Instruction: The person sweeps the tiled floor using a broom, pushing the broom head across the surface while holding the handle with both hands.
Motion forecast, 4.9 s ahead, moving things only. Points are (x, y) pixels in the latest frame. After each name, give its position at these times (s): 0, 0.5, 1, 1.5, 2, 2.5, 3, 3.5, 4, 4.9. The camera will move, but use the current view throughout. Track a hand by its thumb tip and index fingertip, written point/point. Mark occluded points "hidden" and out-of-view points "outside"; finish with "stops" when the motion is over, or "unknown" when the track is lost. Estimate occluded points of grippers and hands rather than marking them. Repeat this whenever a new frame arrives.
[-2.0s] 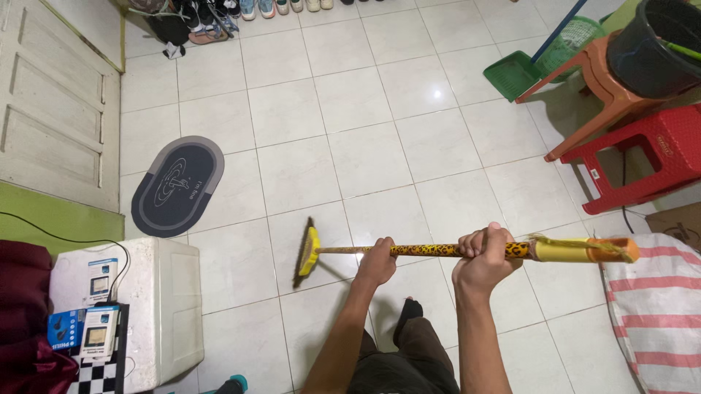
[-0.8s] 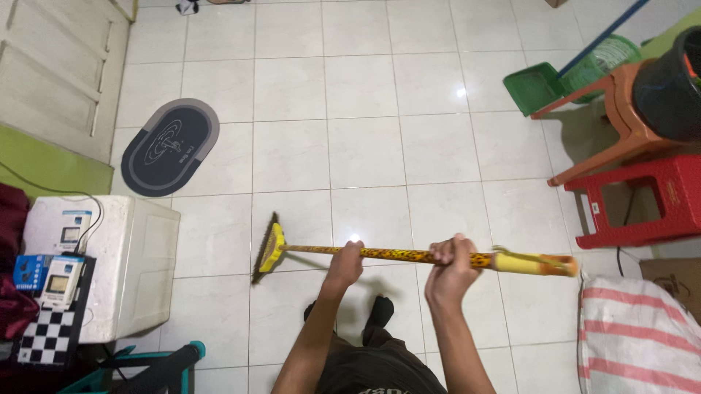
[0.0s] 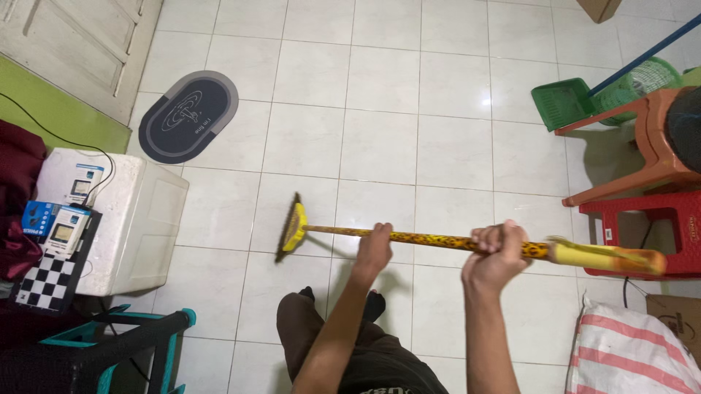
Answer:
yellow broom with leopard-print handle: (407, 238) (405, 238) (413, 237) (414, 240) (407, 236) (423, 236) (401, 237) (431, 238) (400, 241) (402, 239)
left hand: (385, 240)/(388, 233) (382, 239)/(386, 234) (393, 239)/(394, 234) (393, 241)/(394, 235) (386, 241)/(386, 234) (405, 238)/(405, 231) (375, 239)/(382, 233) (409, 240)/(412, 234) (376, 244)/(380, 237) (378, 243)/(379, 235)
right hand: (511, 222)/(506, 249) (480, 220)/(478, 246) (515, 222)/(510, 249) (496, 231)/(492, 256) (505, 219)/(501, 245) (513, 225)/(507, 251) (493, 223)/(488, 248) (526, 226)/(523, 254) (485, 225)/(482, 247) (483, 225)/(479, 247)

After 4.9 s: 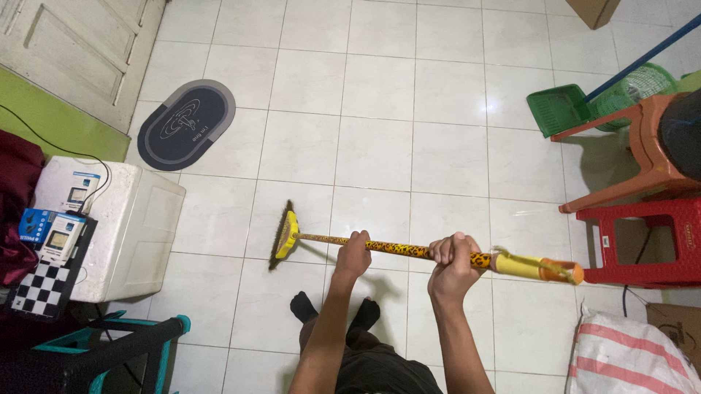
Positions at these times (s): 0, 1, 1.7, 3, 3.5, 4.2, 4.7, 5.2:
yellow broom with leopard-print handle: (386, 247) (357, 239) (320, 249) (328, 255) (314, 251) (316, 251) (362, 268) (396, 262)
left hand: (365, 250)/(366, 242) (344, 240)/(348, 233) (320, 244)/(325, 241) (321, 247)/(329, 247) (313, 242)/(321, 240) (308, 246)/(314, 246) (351, 260)/(357, 259) (372, 254)/(381, 252)
right hand: (462, 234)/(457, 257) (437, 254)/(414, 271) (356, 269)/(335, 291) (376, 298)/(355, 317) (343, 275)/(322, 292) (369, 270)/(354, 289) (419, 289)/(404, 309) (479, 272)/(469, 295)

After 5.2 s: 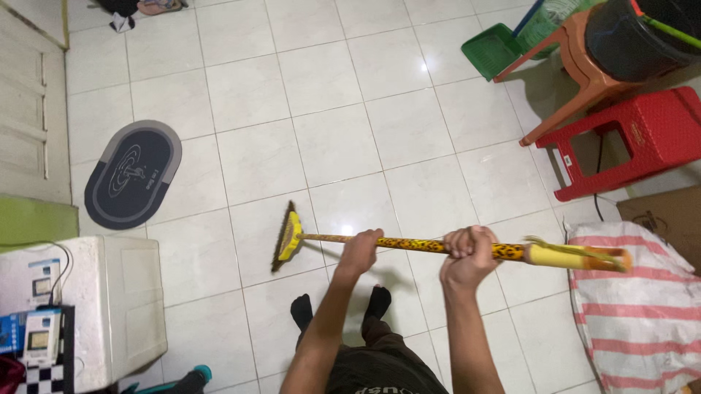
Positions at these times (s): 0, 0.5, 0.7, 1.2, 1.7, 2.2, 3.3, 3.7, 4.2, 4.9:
yellow broom with leopard-print handle: (398, 243) (398, 239) (399, 240) (374, 250) (359, 249) (389, 250) (424, 224) (398, 228) (441, 206) (427, 214)
left hand: (371, 243)/(379, 238) (376, 243)/(379, 237) (374, 244)/(379, 238) (352, 256)/(355, 248) (338, 254)/(343, 245) (372, 250)/(375, 244) (400, 233)/(401, 226) (370, 241)/(371, 232) (413, 219)/(414, 208) (400, 226)/(399, 219)
right hand: (476, 228)/(474, 251) (463, 220)/(465, 241) (471, 219)/(474, 242) (425, 230)/(429, 251) (419, 226)/(422, 247) (461, 234)/(464, 260) (500, 195)/(506, 218) (454, 194)/(462, 211) (517, 168)/(522, 190) (489, 180)/(495, 200)

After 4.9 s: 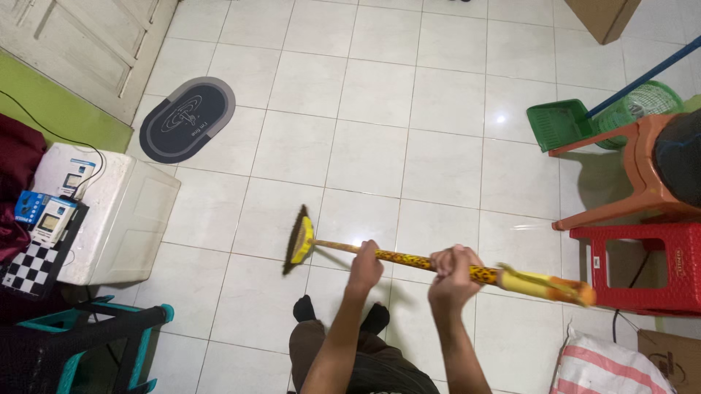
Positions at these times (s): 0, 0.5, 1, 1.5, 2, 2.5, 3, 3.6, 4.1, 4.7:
yellow broom with leopard-print handle: (394, 257) (425, 249) (389, 251) (423, 252) (398, 253) (413, 251) (399, 253) (402, 255) (423, 262) (408, 261)
left hand: (374, 259)/(376, 251) (405, 251)/(407, 244) (371, 249)/(375, 242) (401, 249)/(406, 243) (381, 252)/(387, 245) (392, 248)/(397, 246) (378, 254)/(383, 246) (379, 257)/(388, 250) (402, 263)/(407, 255) (382, 261)/(390, 255)
right hand: (457, 247)/(454, 270) (523, 249)/(518, 272) (447, 255)/(440, 276) (510, 261)/(502, 284) (459, 261)/(452, 283) (500, 255)/(494, 278) (465, 253)/(460, 276) (489, 246)/(485, 269) (501, 260)/(497, 285) (495, 262)/(492, 285)

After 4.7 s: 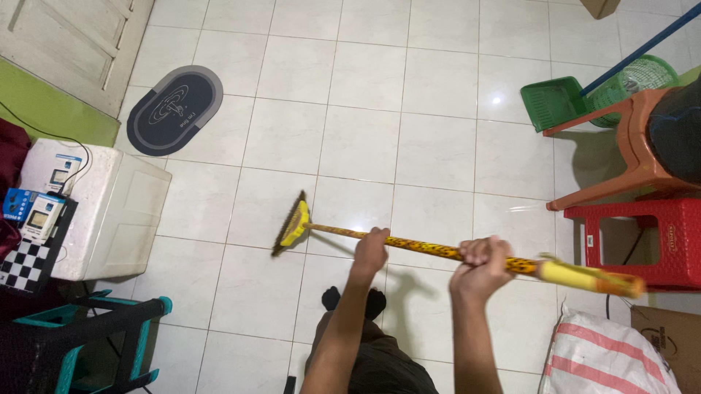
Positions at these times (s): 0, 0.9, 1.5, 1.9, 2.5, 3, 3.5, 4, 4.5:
yellow broom with leopard-print handle: (405, 243) (413, 260) (402, 275) (397, 270) (421, 259) (419, 244) (451, 234) (431, 228) (456, 225)
left hand: (380, 244)/(387, 239) (390, 256)/(397, 251) (388, 268)/(391, 264) (381, 266)/(385, 259) (399, 256)/(404, 250) (388, 249)/(396, 240) (422, 238)/(425, 230) (399, 235)/(404, 225) (426, 229)/(431, 221)
right hand: (492, 239)/(490, 262) (517, 268)/(510, 294) (486, 290)/(479, 318) (495, 281)/(488, 309) (504, 261)/(500, 287) (506, 234)/(506, 257) (540, 224)/(543, 246) (522, 207)/(524, 227) (553, 214)/(554, 238)

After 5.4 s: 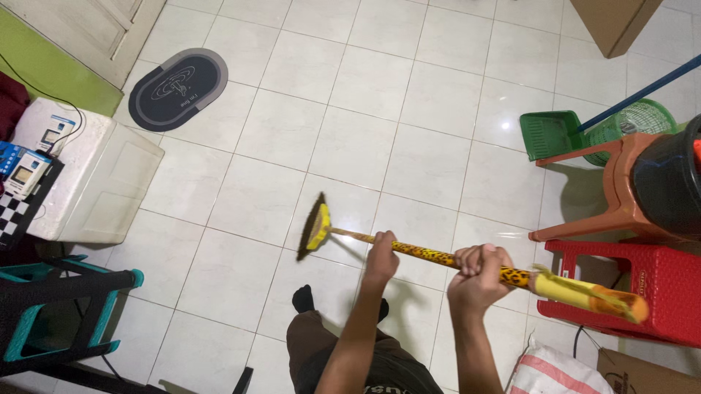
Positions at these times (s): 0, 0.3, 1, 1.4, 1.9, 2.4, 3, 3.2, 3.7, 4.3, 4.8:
yellow broom with leopard-print handle: (411, 250) (431, 241) (412, 246) (444, 232) (411, 241) (436, 243) (391, 248) (379, 251) (373, 243) (358, 232) (316, 228)
left hand: (389, 251)/(393, 243) (409, 242)/(413, 235) (386, 251)/(391, 242) (417, 236)/(421, 228) (388, 244)/(390, 238) (419, 246)/(414, 238) (377, 251)/(377, 243) (366, 251)/(368, 243) (361, 241)/(364, 233) (347, 231)/(352, 225) (315, 223)/(320, 222)
right hand: (488, 247)/(486, 271) (537, 235)/(532, 258) (480, 234)/(483, 261) (553, 215)/(547, 245) (489, 224)/(487, 249) (547, 235)/(538, 243) (485, 249)/(476, 275) (468, 262)/(458, 284) (464, 272)/(448, 295) (434, 266)/(417, 283) (351, 268)/(330, 281)

